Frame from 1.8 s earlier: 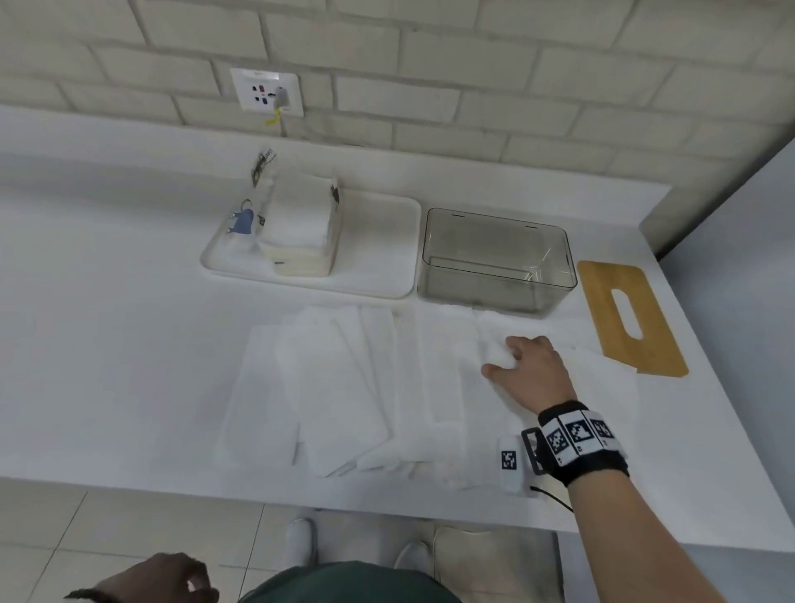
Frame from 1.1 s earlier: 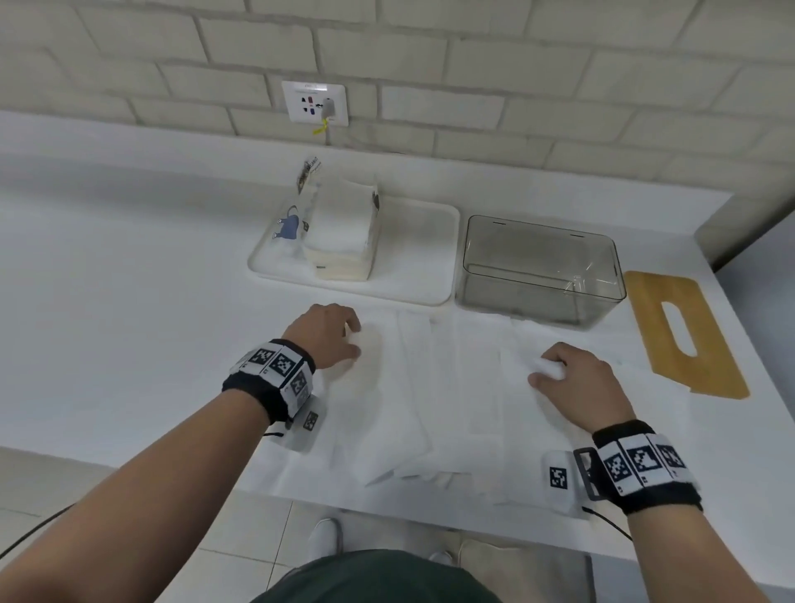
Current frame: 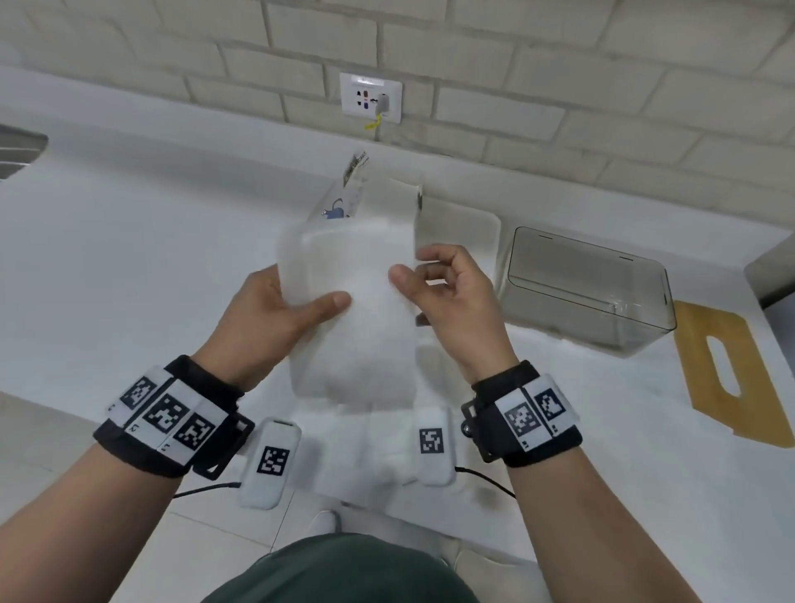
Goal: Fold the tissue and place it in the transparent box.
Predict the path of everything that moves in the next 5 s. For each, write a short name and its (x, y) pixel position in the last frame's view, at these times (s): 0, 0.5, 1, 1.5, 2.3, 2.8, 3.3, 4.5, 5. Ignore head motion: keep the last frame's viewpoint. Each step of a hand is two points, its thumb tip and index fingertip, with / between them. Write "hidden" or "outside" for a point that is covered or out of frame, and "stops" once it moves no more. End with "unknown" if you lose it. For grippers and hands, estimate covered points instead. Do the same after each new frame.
white tissue stack: (354, 311) (237, 303) (313, 324) (306, 290) (310, 332) (329, 337) (315, 316) (259, 311) (276, 310)
left hand: (345, 294)/(343, 275) (208, 275)/(225, 283) (254, 277)/(277, 285) (285, 270)/(285, 259) (270, 295)/(288, 295) (294, 292)/(320, 298) (307, 301)/(308, 292) (247, 295)/(249, 292) (265, 294)/(267, 293)
right hand: (396, 269)/(416, 258) (350, 365)/(374, 341) (341, 319)/(342, 282) (402, 323)/(426, 339) (329, 320)/(333, 307) (340, 322)/(344, 296) (505, 341)/(528, 339) (425, 351)/(443, 319) (436, 345)/(447, 334)

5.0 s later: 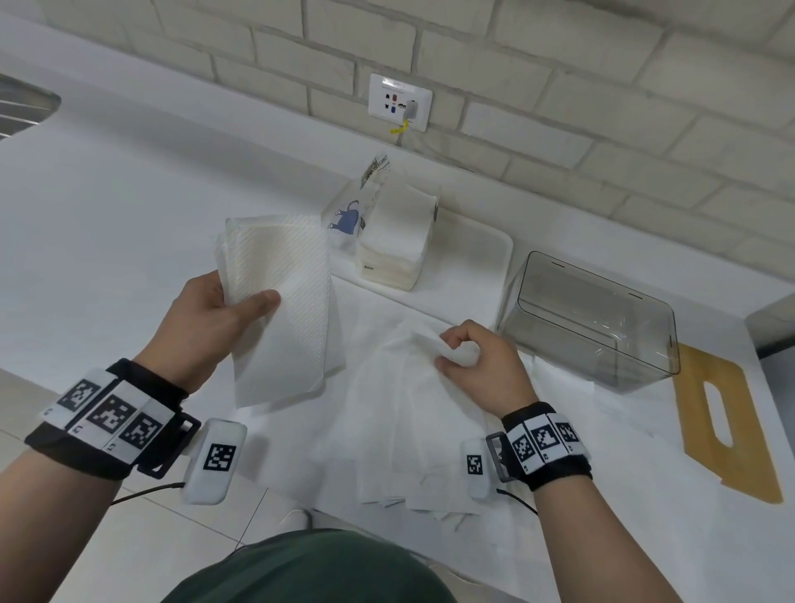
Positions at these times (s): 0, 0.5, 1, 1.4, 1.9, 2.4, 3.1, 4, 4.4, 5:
white tissue stack: (281, 308) (292, 296) (437, 335) (460, 341) (476, 345) (505, 349) (512, 370) (518, 361) (528, 365) (515, 369)
left hand: (273, 292)/(276, 290) (283, 271)/(289, 273) (389, 294)/(411, 296) (418, 315)/(421, 303) (456, 288)/(472, 307) (479, 297)/(490, 312) (519, 369)/(513, 341) (524, 359)/(515, 341) (528, 370)/(522, 353) (521, 377)/(514, 359)
right hand: (440, 362)/(452, 353) (483, 297)/(495, 281) (474, 295)/(485, 273) (495, 308)/(524, 280) (493, 311)/(526, 270) (550, 322)/(577, 297) (519, 385)/(524, 349) (525, 387)/(543, 356) (526, 388)/(550, 352) (520, 401)/(544, 372)

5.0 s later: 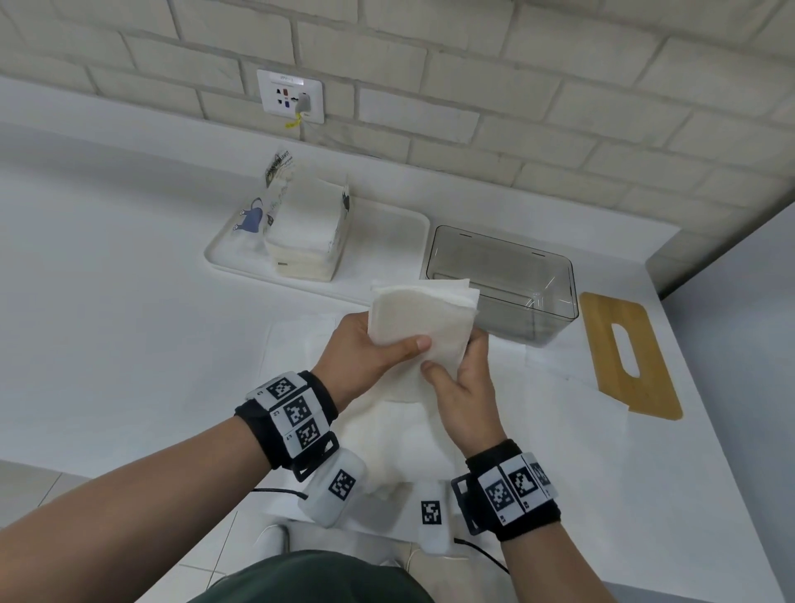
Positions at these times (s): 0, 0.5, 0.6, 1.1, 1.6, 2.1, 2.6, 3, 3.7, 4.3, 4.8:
white tissue stack: (420, 336) (430, 349) (431, 343) (438, 366) (441, 379) (443, 382) (443, 394) (448, 383) (426, 370) (425, 374) (441, 345)
left hand: (423, 341)/(418, 327) (436, 360)/(431, 337) (432, 340)/(426, 298) (409, 352)/(403, 345) (400, 362)/(402, 353) (401, 360)/(405, 350) (399, 365)/(404, 358) (399, 361)/(405, 354) (384, 345)/(404, 337) (403, 362)/(397, 324) (402, 329)/(412, 320)
right hand: (430, 366)/(447, 334) (430, 369)/(436, 336) (447, 363)/(448, 331) (484, 375)/(477, 364) (501, 376)/(494, 340) (494, 388)/(495, 374) (491, 382)/(486, 385) (511, 348)/(507, 347) (482, 336)/(477, 336) (469, 344)/(462, 345) (475, 363)/(507, 316)

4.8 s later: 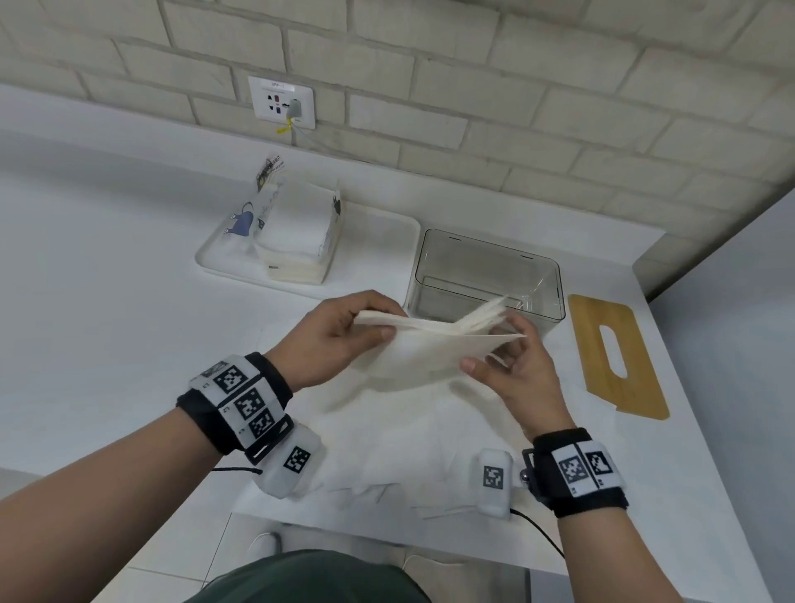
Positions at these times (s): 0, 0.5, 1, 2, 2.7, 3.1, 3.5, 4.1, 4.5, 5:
white tissue stack: (429, 346) (421, 376) (419, 382) (423, 382) (522, 294) (476, 263) (478, 294) stops
white tissue stack: hidden hidden hidden hidden hidden hidden hidden (419, 341) (386, 325) (364, 312)
left hand: (389, 330)/(400, 320) (385, 348)/(409, 346) (372, 380)/(382, 355) (374, 370)/(383, 364) (373, 361)/(364, 343) (375, 376)/(367, 345) (374, 361)/(369, 350) (409, 321)/(415, 296) (375, 282)/(375, 290) (346, 281)/(357, 283)
right hand: (463, 363)/(494, 317) (437, 400)/(452, 339) (454, 403)/(467, 370) (475, 397)/(462, 377) (538, 265)/(533, 262) (489, 243)/(479, 241) (481, 270)/(471, 259) (441, 316)/(443, 313) (453, 454)/(459, 401) (494, 407)/(485, 391)

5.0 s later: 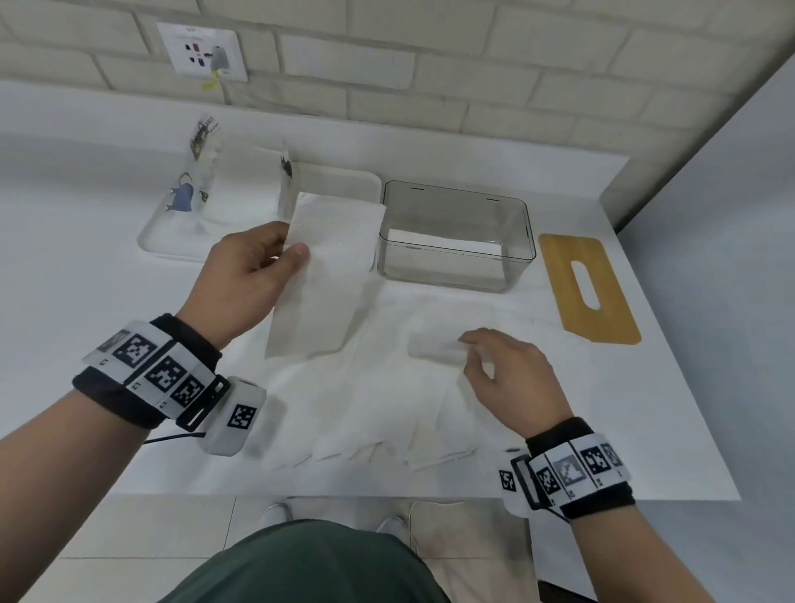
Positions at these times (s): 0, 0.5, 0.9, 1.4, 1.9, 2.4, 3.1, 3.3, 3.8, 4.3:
white tissue stack: (325, 276) (334, 285) (341, 290) (347, 283) (427, 289) (414, 294) (363, 272) (387, 291) (389, 288) (440, 268)
left hand: (301, 245)/(314, 246) (314, 255)/(308, 203) (315, 260)/(332, 210) (323, 247)/(335, 204) (347, 249)/(374, 252) (420, 298)/(406, 283) (364, 266)/(354, 268) (385, 280)/(377, 287) (391, 267)/(386, 277) (413, 279)/(411, 242)
right hand: (472, 354)/(462, 340) (445, 449)/(447, 411) (470, 379)/(466, 384) (501, 297)/(495, 303) (475, 224)/(463, 230) (446, 228)/(436, 233) (494, 309)/(485, 284) (445, 291)/(429, 262) (405, 206)/(421, 164) (436, 273)/(450, 248)

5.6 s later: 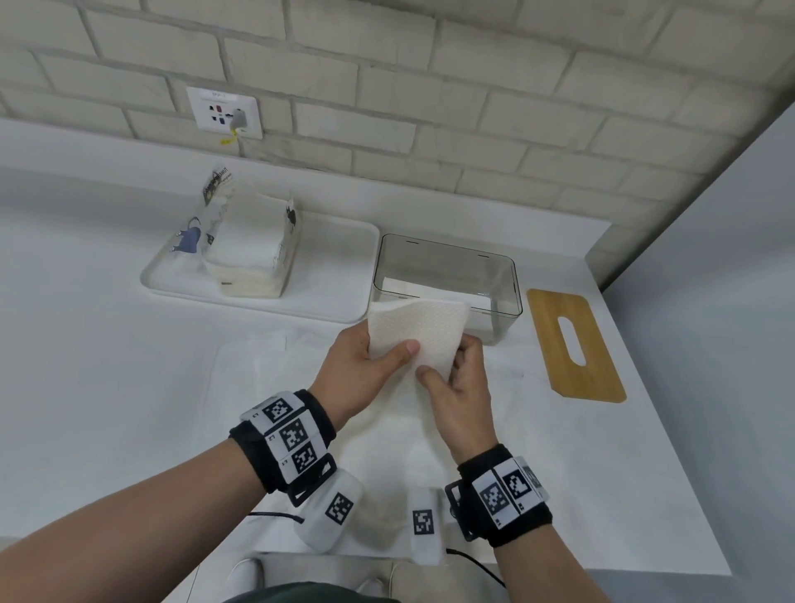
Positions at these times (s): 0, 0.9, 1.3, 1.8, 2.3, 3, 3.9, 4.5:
white tissue stack: (415, 348) (404, 369) (400, 380) (403, 395) (435, 340) (422, 337) (465, 266) (437, 280)
left hand: (409, 341)/(411, 322) (378, 353)/(378, 344) (356, 371)/(364, 365) (348, 391)/(352, 382) (434, 347)/(417, 358) (419, 327)/(424, 328) (373, 388)/(358, 382) (314, 385)/(313, 377)
right hand: (421, 370)/(440, 340) (452, 376)/(445, 361) (452, 392)/(440, 375) (454, 401)/(456, 366) (461, 324)/(469, 268) (448, 340)/(458, 309) (496, 264)/(495, 257) (452, 271)/(448, 262)

